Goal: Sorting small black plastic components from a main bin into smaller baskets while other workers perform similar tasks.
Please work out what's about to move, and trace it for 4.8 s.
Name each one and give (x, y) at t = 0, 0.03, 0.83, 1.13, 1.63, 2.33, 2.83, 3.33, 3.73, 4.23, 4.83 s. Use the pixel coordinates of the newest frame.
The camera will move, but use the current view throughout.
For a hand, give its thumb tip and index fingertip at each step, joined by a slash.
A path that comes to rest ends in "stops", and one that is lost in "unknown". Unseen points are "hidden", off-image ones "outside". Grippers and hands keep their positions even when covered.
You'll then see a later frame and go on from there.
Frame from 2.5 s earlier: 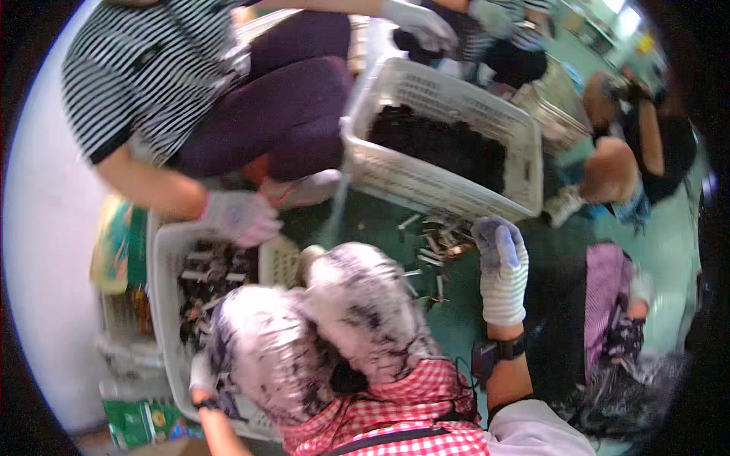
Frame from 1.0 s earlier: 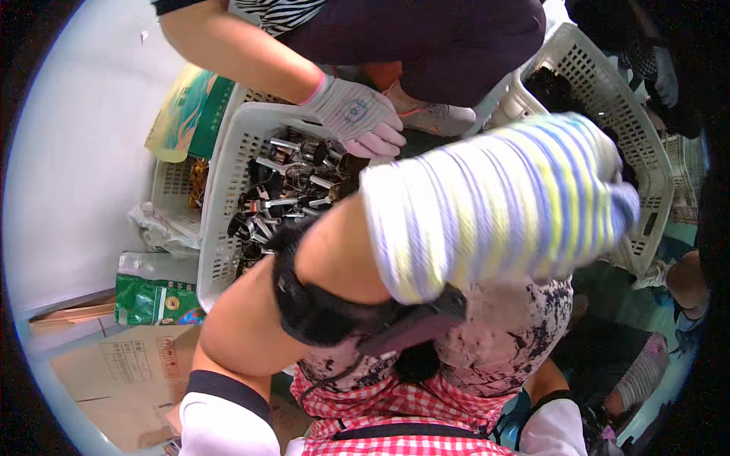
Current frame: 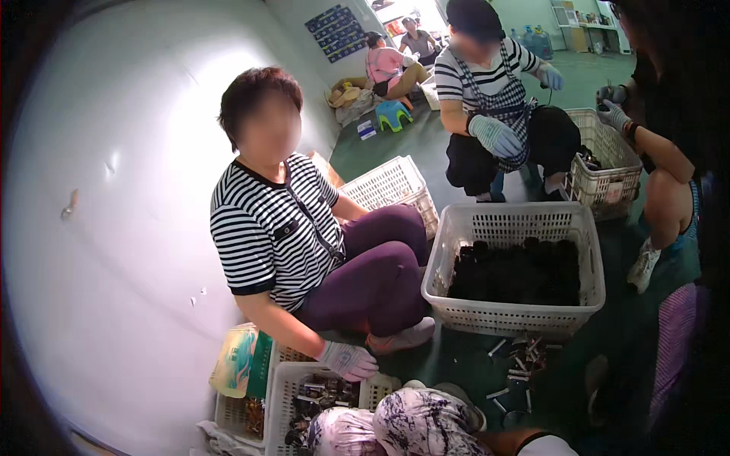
round black plastic housing: hidden hidden (413, 417) (448, 421) (404, 357) (410, 328) (411, 329) (385, 351) (393, 349) (368, 325) (378, 331)
forked metal part with white tube: hidden hidden hidden hidden hidden hidden (553, 357) (450, 362) (434, 355) (420, 296) (399, 368)
left hand: outside outside (399, 437)/(412, 425) outside/(437, 419) (402, 353)/(416, 332) (396, 311)/(418, 306) (399, 309)/(423, 309) (370, 338)/(418, 330) (386, 336)/(420, 327) (338, 300)/(384, 303) (345, 323)/(398, 297)

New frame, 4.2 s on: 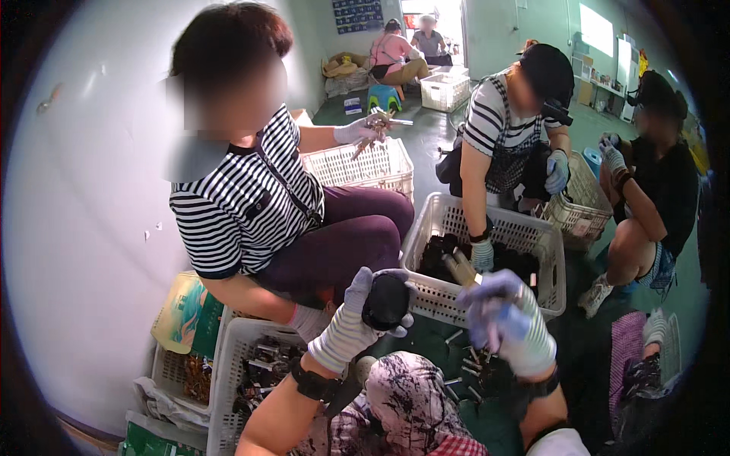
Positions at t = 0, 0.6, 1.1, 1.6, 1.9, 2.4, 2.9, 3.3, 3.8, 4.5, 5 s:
round black plastic housing: (387, 301) (417, 309) (411, 319) (400, 336) (513, 323) (435, 309) (274, 444) hidden hidden hidden hidden
forked metal part with white tube: (470, 277) (441, 351) (434, 359) (431, 352) (500, 350) (406, 378) hidden hidden hidden hidden hidden
left hand: (358, 268)/(404, 279) (392, 298)/(430, 275) (408, 329)/(432, 300) (407, 349)/(427, 314) (384, 299)/(400, 284) outside/(384, 421) (278, 440)/(265, 435) (269, 438)/(269, 436) (253, 440)/(262, 436) outside outside/(302, 455)
right hand: (488, 299)/(474, 293) (497, 358)/(437, 362) (451, 341)/(430, 372) (427, 345)/(413, 369) (549, 324)/(520, 295) (461, 373)/(458, 330) (430, 374)/(421, 336) (429, 370)/(418, 332) (527, 354)/(524, 340) (584, 304)/(585, 287) (555, 343)/(553, 327)

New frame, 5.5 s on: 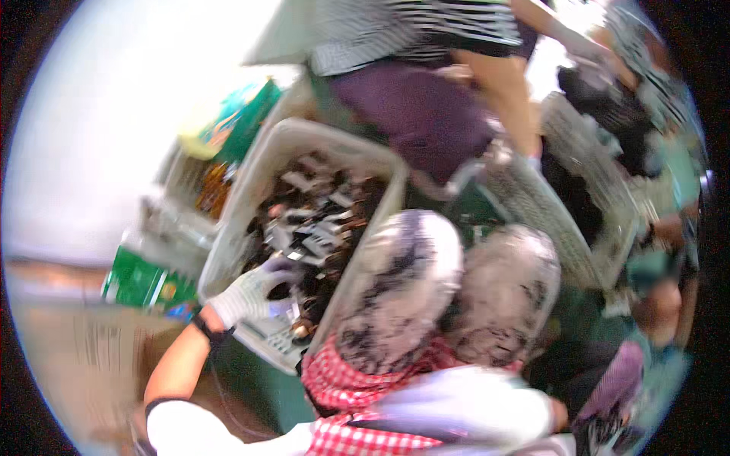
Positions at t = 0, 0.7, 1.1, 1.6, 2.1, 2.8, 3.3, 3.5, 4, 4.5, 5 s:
round black plastic housing: (279, 291) (284, 197) (595, 163) (570, 172) (546, 186) (567, 213) (566, 229) (568, 231) (561, 233) (553, 234) (553, 229)
forked metal part with white tube: hidden hidden hidden hidden (524, 257) (588, 272) (578, 272) (581, 274) (574, 278) (567, 279) (559, 267)
left hand: (291, 306)/(298, 280) (274, 182)/(293, 159) (589, 73)/(613, 106) (579, 151)/(577, 156) (549, 136)/(559, 187) (579, 173)/(586, 211) (588, 207)/(585, 231) (589, 207)/(583, 235) (585, 210)/(580, 231) (572, 209)/(572, 233) (573, 207)/(567, 222)
right hand: (449, 455)/(419, 417) outside (573, 232)/(564, 229) (498, 256)/(504, 252) (524, 257)/(520, 256) (622, 326)/(572, 298) (606, 318)/(563, 301) (611, 323)/(567, 299) (605, 317)/(560, 298) (572, 267)/(551, 282) (564, 239)/(537, 269)

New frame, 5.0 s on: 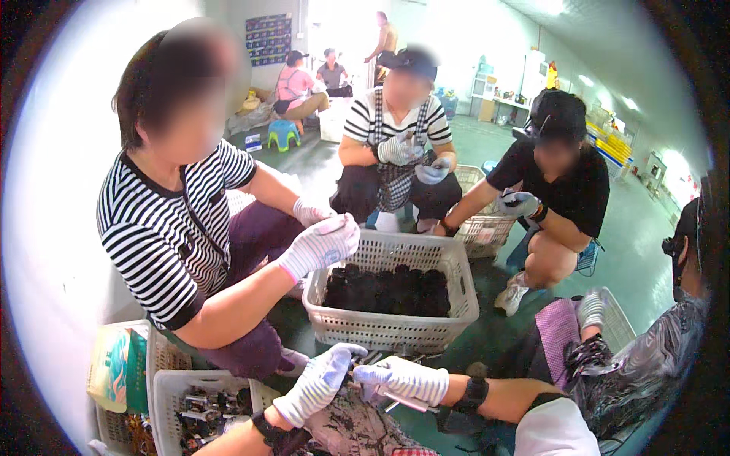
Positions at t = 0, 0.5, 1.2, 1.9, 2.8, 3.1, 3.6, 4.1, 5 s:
round black plastic housing: (348, 370) (420, 355) (215, 429) (206, 413) hidden hidden hidden hidden hidden
forked metal part with white tube: (374, 385) (414, 385) (188, 411) (187, 406) hidden hidden hidden hidden hidden
round black plastic housing: hidden hidden hidden hidden (306, 380) (334, 355) (348, 355) (324, 349) (327, 387)
forked metal part with white tube: hidden hidden hidden hidden hidden hidden (430, 374) (401, 360) (360, 412)
left hand: (346, 351)/(362, 353) (379, 388)/(394, 371) (200, 417)/(204, 411) (196, 410)/(199, 406) (252, 336)/(316, 338) (305, 316)/(346, 333) (331, 319)/(368, 335) (296, 320)/(334, 322) (330, 363)/(356, 361)
right hand: (356, 373)/(365, 395) (468, 360)/(425, 357) (343, 394)/(333, 374) (355, 392)/(345, 386) (397, 382)/(392, 376) (408, 390)/(406, 376) (428, 363)/(428, 361) (443, 399)/(402, 378) (393, 406)/(369, 419)

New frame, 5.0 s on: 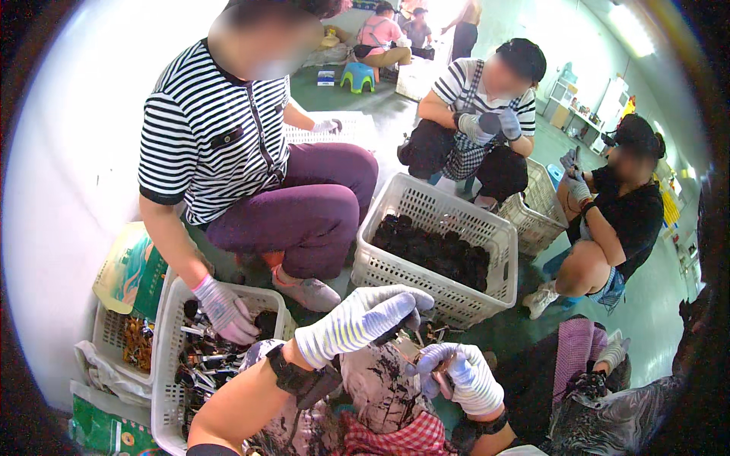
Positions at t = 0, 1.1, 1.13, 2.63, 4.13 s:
round black plastic housing: (394, 325) (462, 321) (496, 313) hidden hidden
forked metal part with white tube: (422, 359) (449, 376) (463, 369) hidden hidden
left hand: (410, 299)/(428, 304) (393, 309)/(407, 294) (406, 306)/(420, 296) (220, 383)/(218, 374) (352, 218)/(395, 256)
right hand: (466, 357)/(421, 370) (463, 344)/(437, 348) (492, 339)/(458, 335) (425, 304)/(407, 295) (389, 328)/(388, 321)

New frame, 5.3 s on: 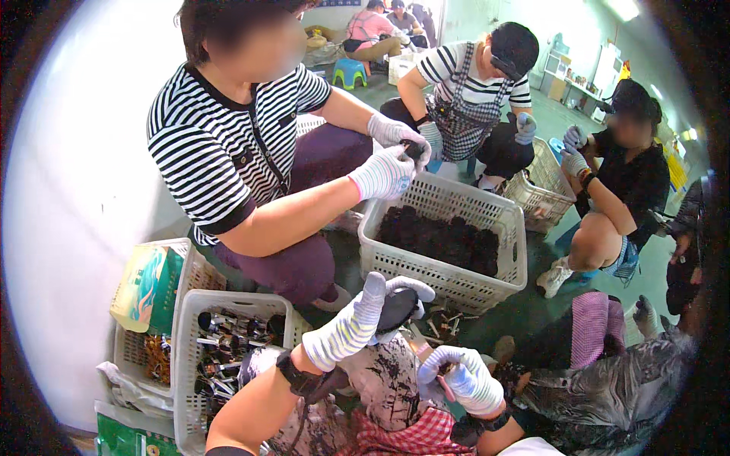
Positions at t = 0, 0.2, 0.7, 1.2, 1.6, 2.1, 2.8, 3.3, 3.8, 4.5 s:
round black plastic housing: (395, 310) (396, 309) (411, 314) (466, 297) (437, 307) (243, 419) hidden hidden hidden hidden
forked metal part with white tube: (428, 356) (418, 349) (422, 351) (462, 346) (441, 330) (208, 411) hidden hidden hidden hidden
left hand: (374, 270)/(424, 296) (382, 274)/(429, 301) (422, 316)/(430, 307) (436, 316)/(436, 270) (426, 360)/(425, 342) (226, 406)/(230, 407) (230, 422)/(227, 412) (207, 301)/(228, 304) (382, 252)/(392, 259) (390, 279)/(393, 289)
right hand: (453, 370)/(423, 377) (437, 363)/(414, 371) (417, 343)/(399, 348) (463, 323)/(446, 321) (458, 342)/(438, 307) (413, 324)/(400, 299) (472, 307)/(465, 300) (435, 322)/(433, 321) (377, 327)/(371, 314) (401, 341)/(399, 333)

